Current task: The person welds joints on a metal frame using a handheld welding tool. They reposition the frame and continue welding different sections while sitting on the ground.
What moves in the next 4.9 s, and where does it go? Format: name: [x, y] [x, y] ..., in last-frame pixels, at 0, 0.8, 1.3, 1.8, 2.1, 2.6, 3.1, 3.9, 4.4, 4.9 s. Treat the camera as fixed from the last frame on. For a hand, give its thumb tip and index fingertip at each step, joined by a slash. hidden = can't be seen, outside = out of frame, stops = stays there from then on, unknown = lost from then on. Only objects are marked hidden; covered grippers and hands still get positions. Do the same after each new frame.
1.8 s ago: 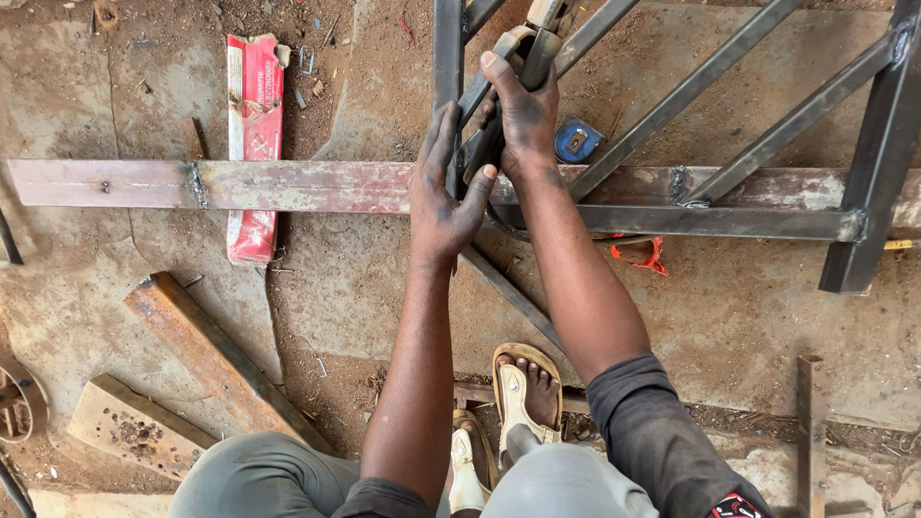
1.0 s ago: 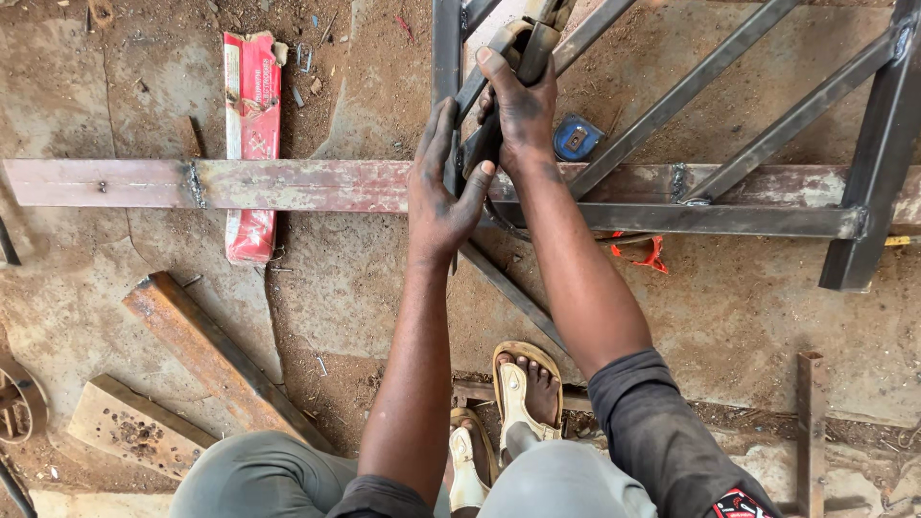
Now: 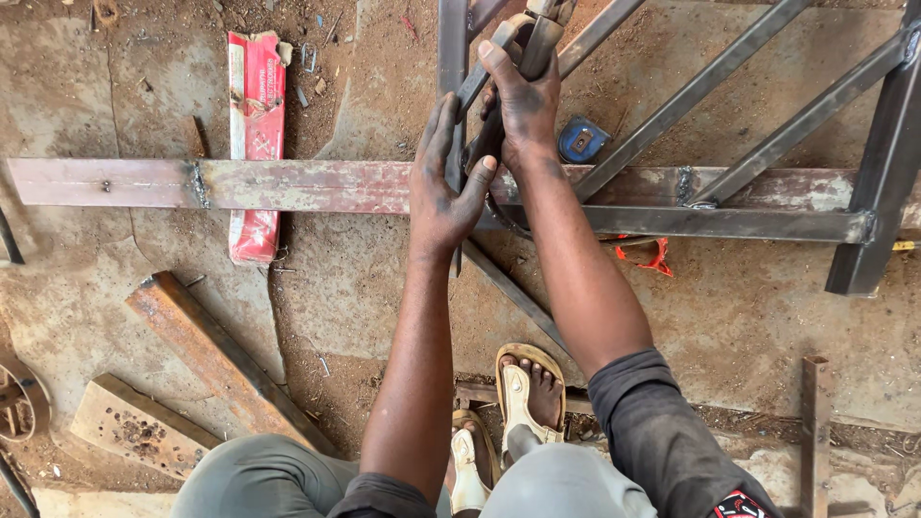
welding electrode holder with black handle: [524, 58] [524, 61] [524, 65] [520, 68] [522, 69] [520, 71] [551, 94] [561, 153] [837, 114] outside
left hand: [489, 159]/[449, 95] [489, 164]/[448, 97] [492, 165]/[447, 99] [485, 169]/[447, 104] [487, 170]/[447, 104] [484, 170]/[447, 106] [485, 177]/[463, 132] [543, 261]/[551, 251] [831, 254]/[795, 228] [744, 162]/[708, 161]
right hand: [486, 53]/[505, 40] [487, 55]/[504, 39] [488, 61]/[503, 58] [485, 62]/[502, 46] [485, 65]/[500, 61] [484, 64]/[502, 49] [506, 106]/[534, 89] [559, 166]/[575, 128] outside outside

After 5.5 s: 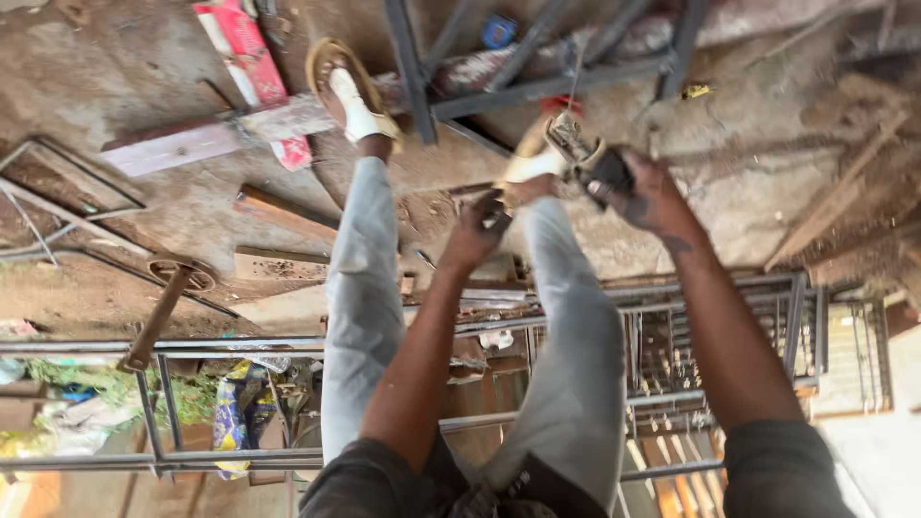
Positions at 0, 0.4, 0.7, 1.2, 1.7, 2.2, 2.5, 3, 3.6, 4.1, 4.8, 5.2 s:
welding electrode holder with black handle: [593, 158] [527, 141] [514, 126] [512, 127] [514, 125] [512, 125] [512, 126] [507, 125] [512, 124] stops
left hand: [511, 210]/[498, 185] [503, 186]/[503, 168] [511, 180]/[504, 168] [514, 180]/[505, 163] [513, 177]/[507, 163] [512, 184]/[502, 169] [513, 180]/[508, 171] [510, 177]/[505, 162] [516, 182]/[512, 172] [514, 180]/[510, 165] [517, 182]/[513, 170] [516, 184]/[512, 177]
right hand: [595, 186]/[606, 144] [505, 172]/[542, 107] [498, 161]/[513, 108] [496, 158]/[505, 116] [496, 155]/[506, 113] [496, 162]/[510, 110] [496, 159]/[506, 116] [495, 157]/[502, 112] [499, 163]/[510, 113] stops

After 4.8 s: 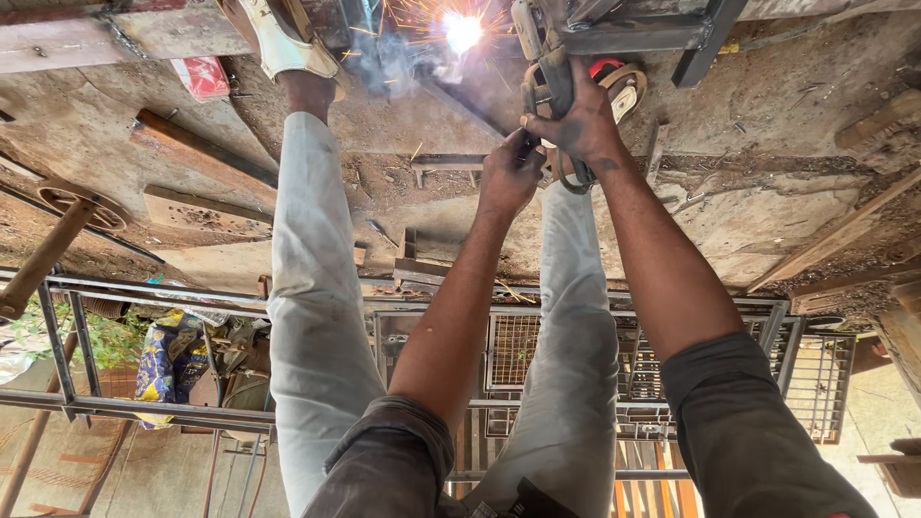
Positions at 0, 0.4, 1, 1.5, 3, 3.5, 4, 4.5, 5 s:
welding electrode holder with black handle: [550, 78] [555, 80] [552, 77] [550, 73] outside outside outside outside hidden
left hand: [541, 150]/[538, 135] [540, 153]/[536, 143] [542, 152]/[537, 137] [541, 151]/[539, 137] [713, 238]/[704, 212] [624, 307]/[610, 289] [716, 295]/[701, 279] [879, 250]/[855, 230] outside
right hand: [527, 121]/[552, 58] [527, 125]/[554, 57] [528, 122]/[549, 63] [526, 123]/[553, 57] outside [903, 205]/[916, 177] [920, 173]/outside outside unknown

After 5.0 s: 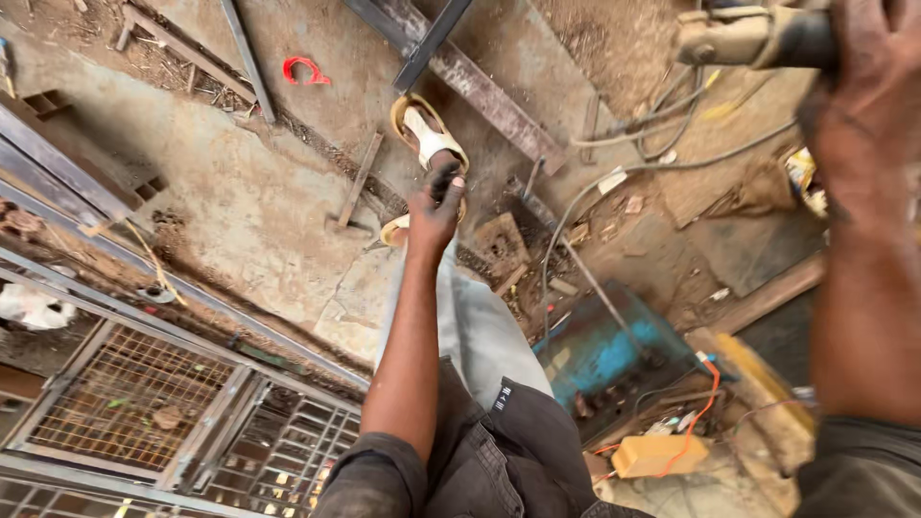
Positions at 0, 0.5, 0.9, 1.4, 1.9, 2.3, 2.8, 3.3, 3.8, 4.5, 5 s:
welding electrode holder with black handle: [784, 39] [561, 34] [544, 21] [546, 25] [550, 27] [559, 21] [551, 23] stops
left hand: [461, 182]/[458, 167] [540, 110]/[512, 88] [557, 62]/[531, 43] [552, 46]/[517, 27] [554, 53]/[522, 36] [559, 48]/[527, 29] stops
right hand: [813, 81]/[812, 41] [552, 67]/[573, 33] [535, 48]/[556, 29] [537, 34]/[552, 17] [540, 35]/[554, 22] [547, 33]/[559, 17] [540, 36]/[552, 20] [539, 35]/[553, 19] [537, 37]/[551, 21] [540, 36]/[552, 23] [536, 33]/[549, 15]

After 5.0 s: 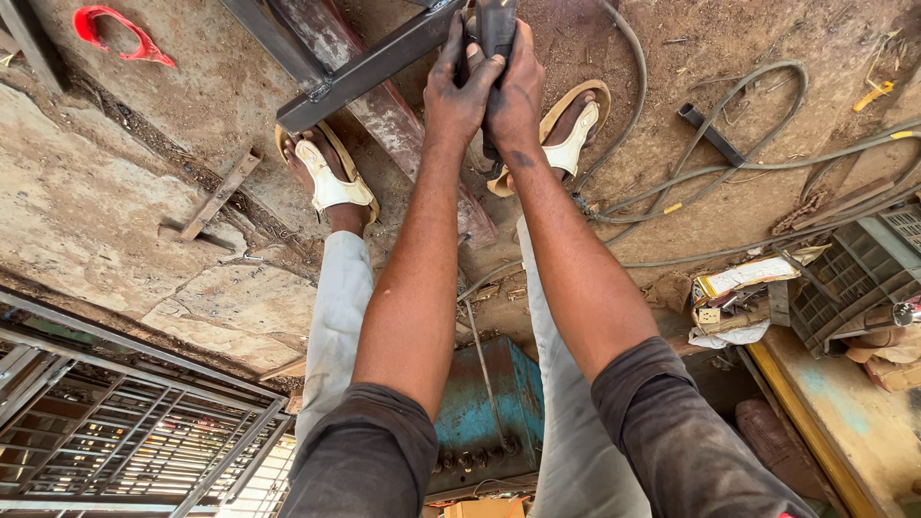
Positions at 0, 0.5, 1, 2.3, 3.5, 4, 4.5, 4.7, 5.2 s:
welding electrode holder with black handle: [494, 26] [495, 27] [497, 29] [496, 29] outside outside outside outside outside
left hand: [500, 63]/[455, 16] [496, 65]/[451, 16] [502, 64]/[456, 19] [503, 63]/[455, 15] outside outside outside outside outside
right hand: [473, 44]/[496, 21] [471, 47]/[492, 29] [476, 48]/[502, 18] [473, 48]/[498, 22] outside outside outside outside outside

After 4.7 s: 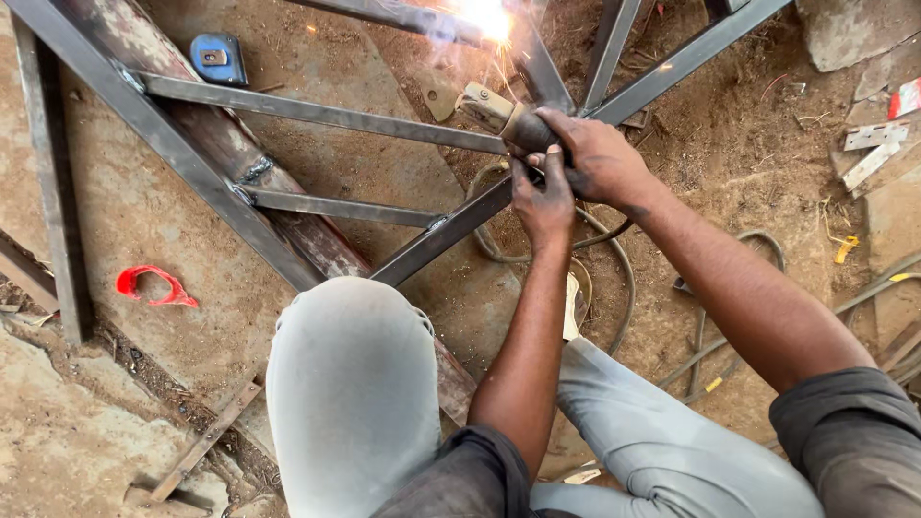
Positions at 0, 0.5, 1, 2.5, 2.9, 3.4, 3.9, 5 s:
welding electrode holder with black handle: [524, 127] [527, 120] [524, 117] [524, 112] [525, 113] [520, 106] [475, 102] [379, 18]
left hand: [556, 149]/[518, 145] [561, 143]/[519, 150] [560, 141]/[527, 143] [562, 134]/[521, 141] [564, 132]/[521, 140] [561, 129]/[516, 144] [505, 146]/[472, 123] [386, 67]/[406, 45]
right hand: [533, 159]/[539, 110] [535, 154]/[542, 107] [531, 154]/[540, 107] [532, 148]/[537, 107] [533, 151]/[538, 106] [531, 145]/[537, 99] [510, 144]/[507, 84] [407, 54]/[421, 17]

